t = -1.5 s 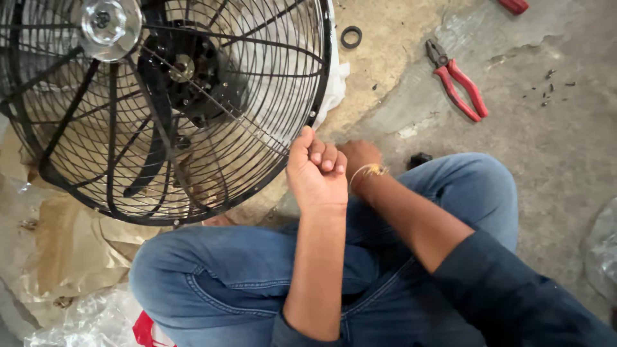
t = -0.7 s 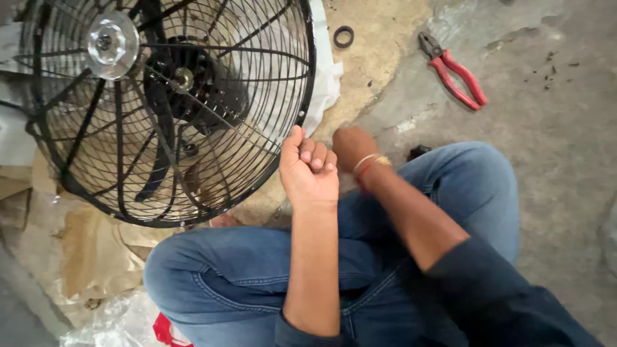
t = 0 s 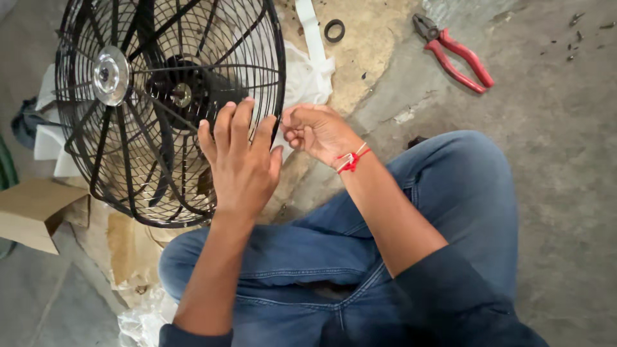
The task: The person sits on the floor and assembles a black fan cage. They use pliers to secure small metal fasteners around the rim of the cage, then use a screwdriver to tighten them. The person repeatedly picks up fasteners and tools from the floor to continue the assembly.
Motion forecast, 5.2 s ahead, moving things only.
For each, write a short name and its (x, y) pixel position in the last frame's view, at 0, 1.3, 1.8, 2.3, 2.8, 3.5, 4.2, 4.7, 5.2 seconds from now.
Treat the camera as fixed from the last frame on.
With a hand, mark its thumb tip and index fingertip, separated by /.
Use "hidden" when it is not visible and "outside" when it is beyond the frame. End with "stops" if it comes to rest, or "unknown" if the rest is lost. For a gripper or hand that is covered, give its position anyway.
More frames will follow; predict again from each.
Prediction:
black wire fan cage with blades: (170, 92) (172, 88) (170, 89) (170, 86) (174, 89) (160, 91) (137, 82) (131, 118) (134, 115)
left hand: (277, 147)/(268, 119) (272, 144)/(272, 122) (272, 145)/(272, 123) (270, 143)/(271, 121) (274, 141)/(272, 121) (269, 138)/(267, 121) (265, 129)/(260, 111) (269, 145)/(264, 118) (276, 148)/(273, 125)
right hand: (291, 118)/(290, 120) (285, 119)/(281, 129) (284, 106)/(283, 133) (280, 106)/(275, 128) (279, 110)/(272, 122) (282, 119)/(276, 125) (283, 114)/(269, 124) (297, 114)/(281, 120) (286, 108)/(297, 129)

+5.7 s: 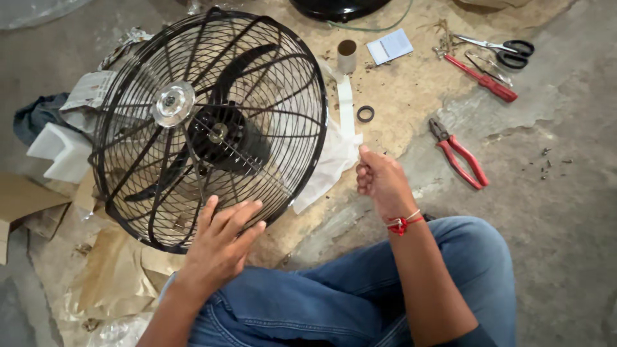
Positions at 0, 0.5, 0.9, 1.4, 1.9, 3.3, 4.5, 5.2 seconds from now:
black wire fan cage with blades: (210, 130) (217, 133) (224, 137) (222, 140) (215, 143) (205, 148) (199, 155) (202, 153)
red-handled pliers: (458, 152) (458, 152) (458, 152) (458, 152) (458, 152) (374, 210) (366, 215) (368, 202)
left hand: (243, 243)/(261, 225) (271, 261)/(270, 243) (318, 213)/(328, 213) (309, 209)/(316, 210) (307, 205)/(319, 205) (323, 206)/(331, 204) (300, 209)/(309, 202) (306, 207)/(313, 200)
right hand: (365, 149)/(366, 165) (317, 172)/(328, 186) (327, 173)/(335, 189) (322, 184)/(329, 197) (460, 164)/(498, 159) (371, 232)/(381, 232) (360, 233)/(365, 232) (355, 242)/(379, 228)

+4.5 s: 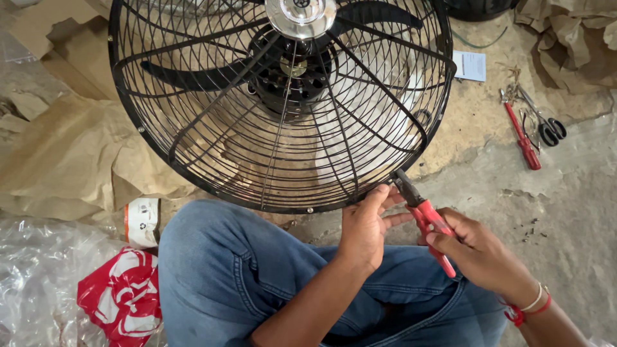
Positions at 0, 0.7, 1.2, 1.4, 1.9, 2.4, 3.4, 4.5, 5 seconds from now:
black wire fan cage with blades: (281, 60) (279, 59) (281, 60) (279, 58) (282, 53) (286, 55) (283, 35) hidden (312, 56)
red-handled pliers: (425, 218) (427, 206) (424, 204) (423, 202) (405, 213) (409, 212) (424, 236) (444, 175) (444, 175)
left hand: (384, 187)/(392, 184) (383, 187)/(387, 182) (385, 185)/(388, 188) (387, 181)/(383, 185) (373, 188)/(363, 195) (371, 187)/(363, 203) (365, 186)/(355, 204) unknown
right hand: (430, 235)/(425, 234) (414, 240)/(434, 234) (413, 238)/(432, 232) (415, 237)/(429, 231) (398, 249)/(411, 236) (399, 248)/(414, 237) (439, 248)/(418, 239) (488, 230)/(494, 231) (528, 240)/(528, 235)

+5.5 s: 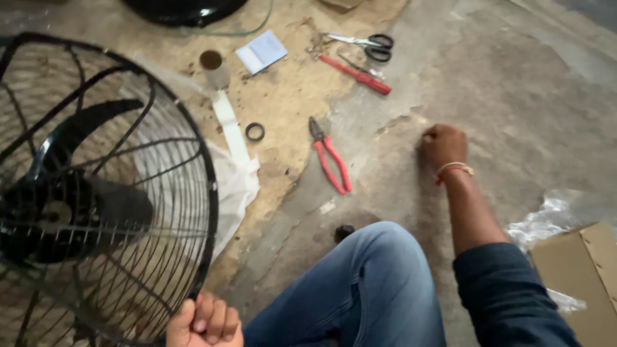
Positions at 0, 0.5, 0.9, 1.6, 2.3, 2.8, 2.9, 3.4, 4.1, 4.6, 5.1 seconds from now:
black wire fan cage with blades: (58, 198) (32, 266) (41, 273) (49, 264) (59, 275) (72, 285) (73, 287) (73, 295) (76, 309) (81, 313) (73, 316)
left hand: (185, 305)/(194, 317) (202, 309)/(210, 333) (196, 315)/(196, 328) (197, 305)/(201, 323) (191, 310)/(192, 316) (192, 308)/(191, 314) (192, 307)/(192, 314) (192, 308)/(195, 315) (189, 313)/(196, 315) stops
right hand: (427, 135)/(426, 131) (299, 229)/(294, 225) (203, 293)/(210, 286) (202, 289)/(207, 283) (197, 289)/(198, 283) (192, 291)/(192, 275) (198, 289)/(198, 271) (192, 293)/(197, 276) (190, 296)/(194, 299) (190, 300)/(193, 302) (201, 302)/(207, 304)

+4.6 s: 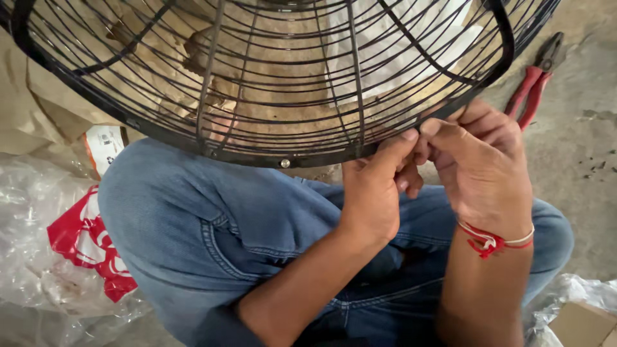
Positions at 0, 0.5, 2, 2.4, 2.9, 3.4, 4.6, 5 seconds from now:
black wire fan cage with blades: (280, 10) (289, 4) outside outside outside outside outside outside
red-handled pliers: (534, 82) (534, 82) (552, 91) (563, 198) (479, 219) (466, 204) (459, 214) (524, 249)
left hand: (407, 135)/(413, 149) (416, 136)/(418, 145) (408, 141)/(421, 124) (413, 143)/(424, 140) (393, 145)/(399, 152) (395, 140)/(396, 169) (393, 138)/(410, 132) (389, 141)/(409, 133)
right hand: (436, 125)/(430, 129) (431, 136)/(430, 143) (512, 107)/(523, 107) (526, 216)/(534, 201) (479, 251)/(498, 198) (476, 237)/(491, 207) (470, 230)/(483, 197) (496, 241)/(520, 198)

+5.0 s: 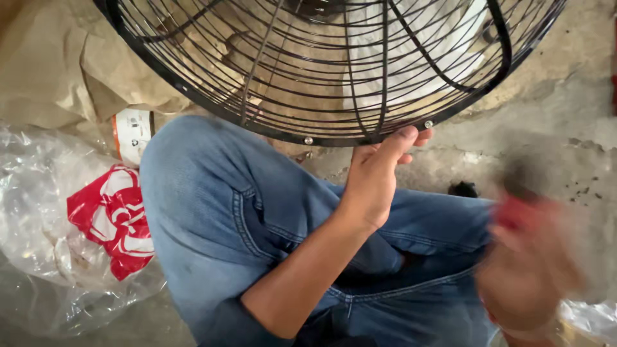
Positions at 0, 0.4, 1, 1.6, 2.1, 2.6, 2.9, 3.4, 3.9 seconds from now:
black wire fan cage with blades: (323, 8) (329, 20) (362, 34) (372, 30) (370, 25) (356, 15) (346, 18) (343, 15) (353, 12)
red-handled pliers: (521, 212) (475, 186) (467, 179) (469, 195) (451, 185) (452, 175) (458, 176) (457, 172) (447, 168)
left hand: (407, 135)/(423, 131) (407, 136)/(418, 134) (414, 130)/(415, 139) (420, 132)/(419, 138) (418, 134)/(417, 142) (412, 131)/(410, 145) (416, 131)/(410, 148) (421, 127)/(418, 140) (426, 122)/(410, 142)
right hand: (498, 219)/(516, 182) (482, 203)/(486, 184) (464, 214)/(474, 209) (464, 238)/(455, 214) (445, 234)/(469, 224) (447, 218)/(449, 194) (444, 209)/(450, 204) (446, 211)/(451, 209) (439, 209)/(439, 202)

